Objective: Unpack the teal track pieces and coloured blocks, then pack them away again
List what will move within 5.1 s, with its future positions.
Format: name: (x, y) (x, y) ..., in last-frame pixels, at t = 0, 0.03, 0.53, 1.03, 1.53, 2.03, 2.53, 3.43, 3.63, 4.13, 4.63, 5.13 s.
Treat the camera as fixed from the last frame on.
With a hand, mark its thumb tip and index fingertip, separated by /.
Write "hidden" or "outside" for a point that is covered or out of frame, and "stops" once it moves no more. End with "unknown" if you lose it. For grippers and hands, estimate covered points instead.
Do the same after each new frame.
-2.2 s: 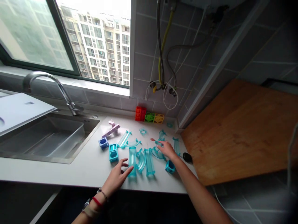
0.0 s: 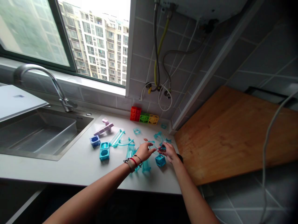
curved teal track piece: (152, 147) (152, 146) (142, 135) (146, 148) (143, 138) (144, 150) (139, 158) (114, 168) (109, 169) (120, 161) (118, 158) (118, 158)
curved teal track piece: (162, 147) (163, 147) (160, 147) (165, 150) (163, 143) (147, 158) (144, 163) (115, 170) (110, 170) (120, 162) (119, 160) (119, 160)
curved teal track piece: (157, 136) (157, 136) (157, 136) (157, 136) (157, 136) (157, 136) (157, 136) (157, 136) (157, 136) (157, 136) (159, 144) (158, 142)
left hand: (156, 148)/(154, 146) (156, 147)/(154, 145) (147, 131)/(146, 130) (156, 138)/(153, 139) (148, 140)/(144, 139) (147, 149)/(143, 145) (142, 155)/(138, 152) (123, 163)/(120, 153) (115, 163)/(115, 155) (126, 151)/(125, 144) (122, 147)/(120, 142) (128, 135)/(128, 132)
right hand: (162, 141)/(161, 145) (162, 141)/(161, 145) (162, 144)/(162, 145) (164, 144)/(163, 145) (161, 144)/(158, 144) (147, 155)/(144, 158) (142, 163)/(140, 168) (149, 163)/(147, 165) (158, 154)/(158, 156) (158, 148)/(157, 143) (158, 147)/(158, 148) (158, 141)/(159, 141)

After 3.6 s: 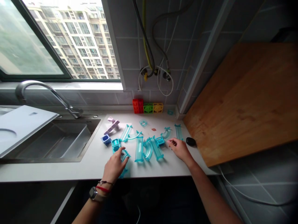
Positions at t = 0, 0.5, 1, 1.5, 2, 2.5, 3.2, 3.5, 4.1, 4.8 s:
curved teal track piece: (124, 162) (132, 152) (131, 149) stops
curved teal track piece: (125, 163) (133, 154) stops
curved teal track piece: (135, 137) (135, 137) (135, 137) (135, 137) (133, 132) (129, 119) (135, 115) (137, 116) stops
curved teal track piece: (166, 133) (166, 133) (168, 131) (166, 128) (175, 125) (169, 123) (147, 115) (141, 118) (139, 118) (139, 118)
left hand: (127, 156)/(126, 149) (135, 144)/(134, 137) (130, 141)/(128, 137) (134, 128)/(134, 125) (138, 132)/(137, 129) (134, 119)/(129, 110) (134, 114)/(132, 106) (135, 115)/(131, 106) (135, 109)/(138, 111) (136, 106)/(138, 108)
right hand: (168, 141)/(167, 143) (167, 135)/(166, 130) (167, 134)/(167, 135) (166, 128)/(168, 128) (175, 124)/(174, 124) (173, 122)/(168, 123) (147, 113)/(148, 115) (140, 114)/(142, 117) (144, 116)/(136, 111) (141, 114)/(131, 111)

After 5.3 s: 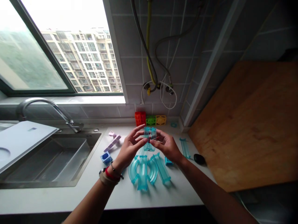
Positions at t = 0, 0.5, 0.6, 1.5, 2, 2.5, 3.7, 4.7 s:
teal single block: (168, 162) (168, 162) (168, 162) (170, 156) (168, 149) (168, 146) stops
curved teal track piece: (148, 135) (160, 160) (166, 170) (184, 172) stops
curved teal track piece: (152, 135) (162, 161) (168, 171) (186, 172) stops
straight teal track piece: (147, 148) (147, 148) (147, 148) (147, 148) (147, 148) (149, 147) (135, 153) (197, 168)
straight teal track piece: (185, 148) (185, 148) (185, 148) (185, 148) (184, 147) (186, 137) (142, 150) (198, 167)
left hand: (147, 139)/(145, 125) (160, 155)/(160, 150) (164, 162)/(163, 157) (170, 162)/(174, 153) (169, 154)/(171, 144) (159, 139)/(158, 136) (141, 150)/(136, 153) (115, 168)/(113, 164)
right hand: (151, 142)/(150, 130) (168, 185)/(166, 162) (173, 197)/(171, 173) (189, 176)/(191, 164) (181, 148)/(184, 143) (183, 137)/(186, 133) (144, 155)/(144, 146) (197, 170)/(201, 161)

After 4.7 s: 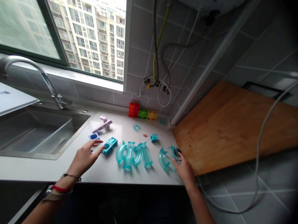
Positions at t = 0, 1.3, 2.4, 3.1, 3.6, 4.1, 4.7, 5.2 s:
teal double block: (110, 146) (124, 165) (132, 163) (133, 170) (128, 171) (120, 165) (118, 169) (113, 184)
teal single block: (154, 138) (154, 138) (154, 138) (154, 138) (154, 138) (155, 138) (139, 164) (135, 180)
straight teal track piece: (175, 157) (170, 161) stops
straight teal track piece: (176, 156) (171, 160) stops
left hand: (106, 146)/(103, 143) (120, 173)/(120, 158) (126, 171)/(125, 156) (125, 176)/(128, 161) (130, 179)/(126, 162) (123, 171)/(118, 158) (121, 177)/(116, 161) (115, 194)/(114, 176)
right hand: (175, 159)/(179, 153) (128, 169)/(128, 154) (137, 169)/(138, 154) (140, 159)/(140, 166) (142, 151)/(135, 161) (155, 139)/(153, 133) (133, 177)/(130, 156) (128, 191)/(124, 172)

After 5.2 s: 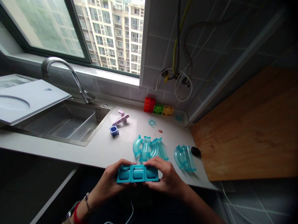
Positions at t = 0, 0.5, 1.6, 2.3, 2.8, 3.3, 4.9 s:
teal double block: (131, 174) (123, 177) (127, 147) stops
teal single block: (151, 174) (137, 168) (130, 136) stops
blue block: (114, 131) (114, 131) (115, 130) (143, 98) (148, 96) stops
left hand: (134, 184)/(133, 167) (127, 184)/(131, 164) (117, 132)/(115, 125) (143, 101)/(143, 95) (149, 93)/(149, 92) (131, 117)/(128, 114) (113, 130)/(107, 122)
right hand: (146, 184)/(143, 165) (137, 180)/(132, 161) (153, 167)/(150, 162) (169, 168)/(166, 166) unknown

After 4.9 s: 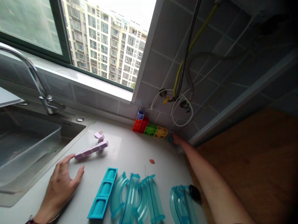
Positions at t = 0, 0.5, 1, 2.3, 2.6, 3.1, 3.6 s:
pink twisty snake toy: (92, 149) (92, 149) (92, 149) outside outside outside outside
clear teal square connector: hidden (170, 137) (171, 138) (178, 148) stops

